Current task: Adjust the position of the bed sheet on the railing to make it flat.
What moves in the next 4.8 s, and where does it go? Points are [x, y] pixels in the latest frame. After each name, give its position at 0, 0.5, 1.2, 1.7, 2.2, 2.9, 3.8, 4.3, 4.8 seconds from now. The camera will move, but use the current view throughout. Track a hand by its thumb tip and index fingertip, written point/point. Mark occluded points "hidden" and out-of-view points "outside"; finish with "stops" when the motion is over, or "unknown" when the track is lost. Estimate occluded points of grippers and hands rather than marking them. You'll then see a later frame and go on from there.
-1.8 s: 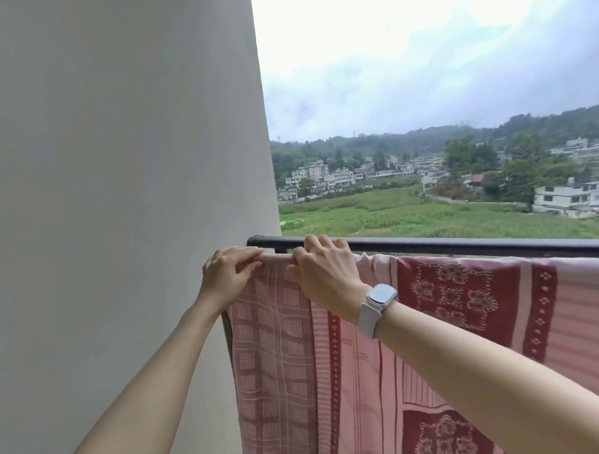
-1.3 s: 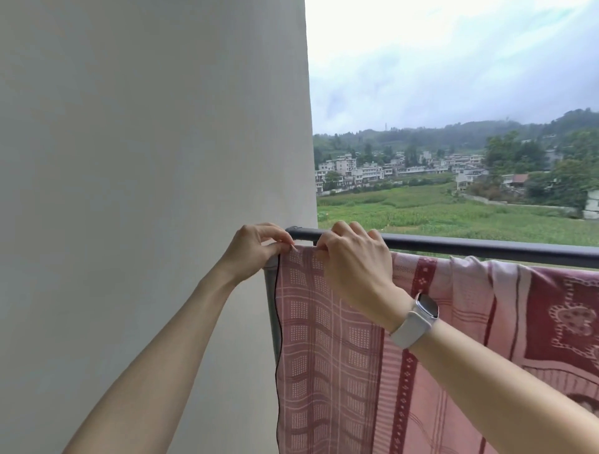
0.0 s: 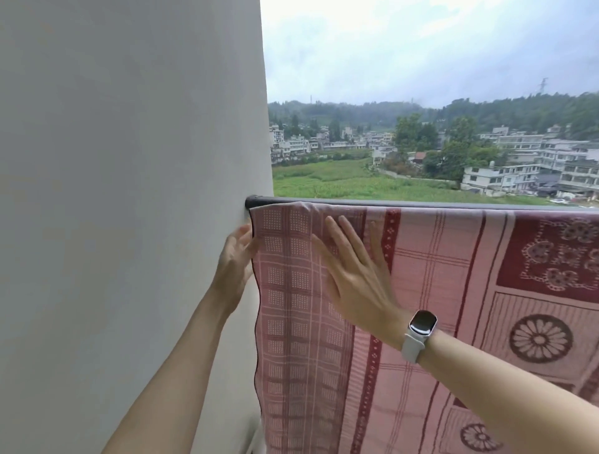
pink patterned bed sheet: [440, 309] [395, 323] [411, 327] [428, 344] [428, 344] [429, 341] [414, 379] [431, 359] [445, 387]
left hand: [265, 232]/[263, 225] [273, 303]/[278, 296] [257, 276]/[265, 279] [268, 300]/[269, 292] [271, 359]/[266, 388] [273, 430]/[278, 449] outside [274, 328]/[271, 330] [257, 213]/[264, 224]
right hand: [328, 266]/[316, 232] [281, 259]/[291, 258] [275, 317]/[271, 283] [323, 381]/[308, 351] [342, 406]/[329, 376] [374, 446]/[356, 401] outside [357, 401]/[342, 375] [340, 277]/[324, 257]

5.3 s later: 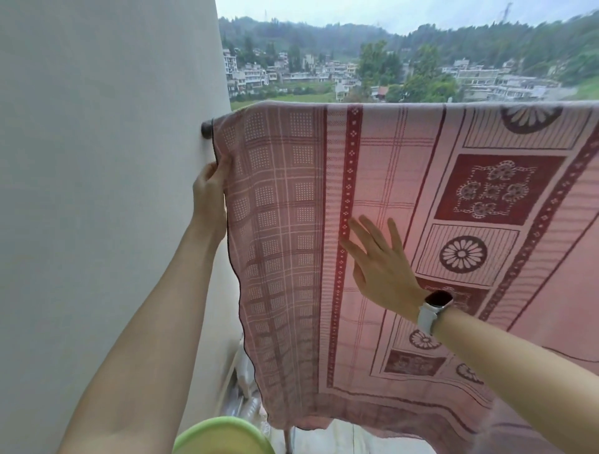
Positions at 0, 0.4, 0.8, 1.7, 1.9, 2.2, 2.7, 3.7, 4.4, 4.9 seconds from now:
pink patterned bed sheet: [431, 262] [416, 273] [433, 262] outside outside outside outside outside outside outside
left hand: [232, 151]/[242, 162] [219, 110]/[220, 112] [212, 113]/[192, 105] outside outside outside outside outside outside outside
right hand: [359, 265]/[345, 236] [318, 167]/[294, 131] [367, 168]/[347, 127] outside outside outside outside outside outside outside

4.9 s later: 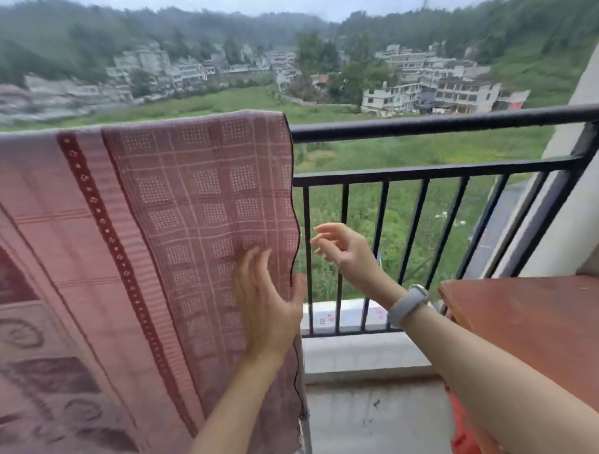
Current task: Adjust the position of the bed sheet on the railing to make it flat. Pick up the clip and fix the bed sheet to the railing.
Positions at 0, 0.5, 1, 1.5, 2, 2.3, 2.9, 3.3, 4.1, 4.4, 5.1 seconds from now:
pink patterned bed sheet: [150, 281] [155, 277] [168, 277] [168, 273] [233, 405] [233, 405] [233, 405] [233, 405] [200, 267] [206, 269] [220, 267]
pale gray plastic clip: outside outside outside outside outside outside outside [523, 361] [320, 223] [328, 252] [340, 271]
left hand: [302, 271]/[269, 249] [279, 260]/[275, 260] [298, 281]/[303, 287] [309, 294]/[299, 300] [384, 349]/[363, 326] [517, 407]/[503, 377] outside/[571, 436] [481, 375]/[472, 359] [308, 248]/[299, 251] [334, 239]/[313, 247] [315, 236]/[322, 262]
right hand: [315, 239]/[311, 230] [288, 249]/[287, 251] [313, 267]/[316, 269] [311, 292]/[299, 281] [396, 341]/[383, 327] [561, 428]/[547, 409] outside [529, 353]/[520, 355] [317, 229]/[308, 230] [323, 252]/[312, 253] [343, 279]/[335, 267]

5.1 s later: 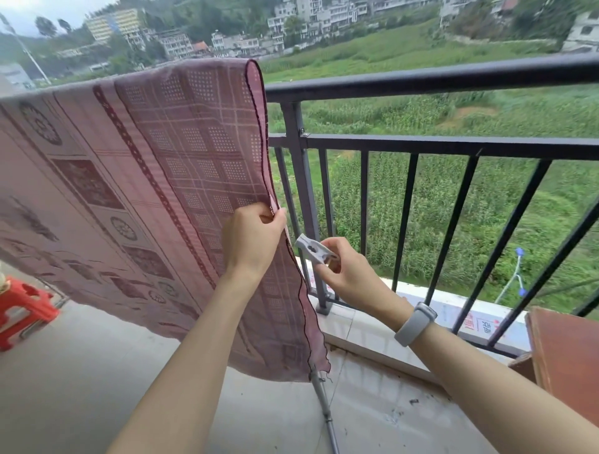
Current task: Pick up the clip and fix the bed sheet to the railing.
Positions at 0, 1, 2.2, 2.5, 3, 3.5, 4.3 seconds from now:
pink patterned bed sheet: [159, 215] [190, 210] [190, 210] [190, 210] [254, 276] [259, 282] [257, 285]
pale gray plastic clip: [315, 250] [293, 246] stops
pale gray plastic clip: hidden hidden outside [403, 380] [324, 332] [329, 352] [339, 368]
left hand: [282, 206]/[275, 235] [317, 271]/[307, 252] outside [332, 365]/[318, 363] [300, 342]/[301, 350] [317, 341]/[319, 343] [316, 341]/[322, 349]
right hand: [314, 259]/[315, 244] [334, 286]/[340, 253] outside [392, 382]/[398, 376] [317, 335]/[317, 337] [320, 358]/[317, 353] [335, 373]/[332, 365]

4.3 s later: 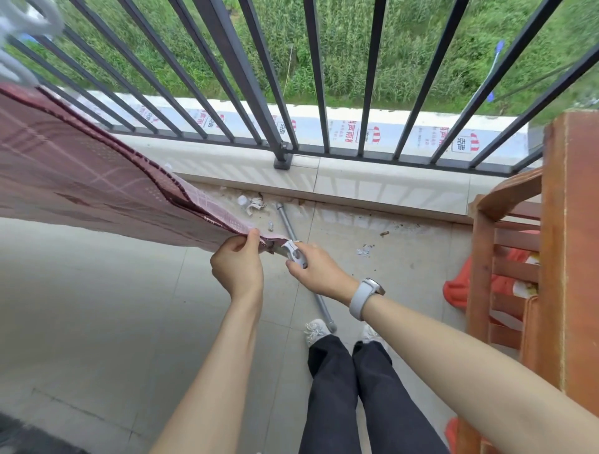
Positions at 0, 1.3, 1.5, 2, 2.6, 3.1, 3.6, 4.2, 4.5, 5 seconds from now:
pink patterned bed sheet: [94, 173] [64, 169] [70, 173] [16, 36] stops
pale gray plastic clip: [294, 253] [275, 242] [273, 238] [273, 238] [273, 238] [273, 238] hidden hidden hidden hidden
pale gray plastic clip: outside outside outside outside outside [290, 349] outside outside outside outside
left hand: [252, 230]/[261, 242] [253, 231]/[262, 243] [259, 243]/[260, 235] [510, 367]/[508, 328] [585, 435]/[585, 396] [238, 337]/[241, 326] outside outside outside outside
right hand: [288, 260]/[284, 249] [274, 246]/[285, 233] [281, 263]/[291, 228] [548, 378]/[550, 352] outside [299, 276]/[280, 338] outside outside outside outside

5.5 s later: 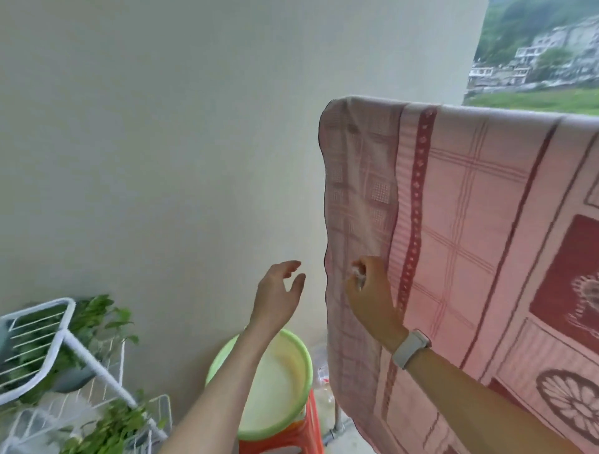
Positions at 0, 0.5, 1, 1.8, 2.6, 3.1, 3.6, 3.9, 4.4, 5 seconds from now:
pink patterned bed sheet: [468, 271] [417, 230] [402, 240] [386, 231] [394, 241] [380, 263] [379, 265] [398, 249] outside outside
pale gray plastic clip: [359, 275] [339, 242] [338, 246] [325, 237] [317, 205] [312, 175] [324, 193] [326, 195] [326, 195] hidden
left hand: [300, 274]/[299, 262] [330, 221]/[329, 218] [336, 210]/[347, 205] [329, 205]/[334, 210] [332, 205]/[328, 202] [327, 210]/[331, 209] [326, 211]/[331, 211] [323, 209]/[326, 207] [470, 451]/[496, 409] unknown
right hand: [352, 276]/[352, 269] [340, 241]/[341, 230] [342, 235]/[341, 235] [325, 226]/[327, 228] [300, 189]/[321, 183] [296, 170]/[303, 161] [303, 186]/[313, 173] [318, 185]/[317, 172] outside unknown

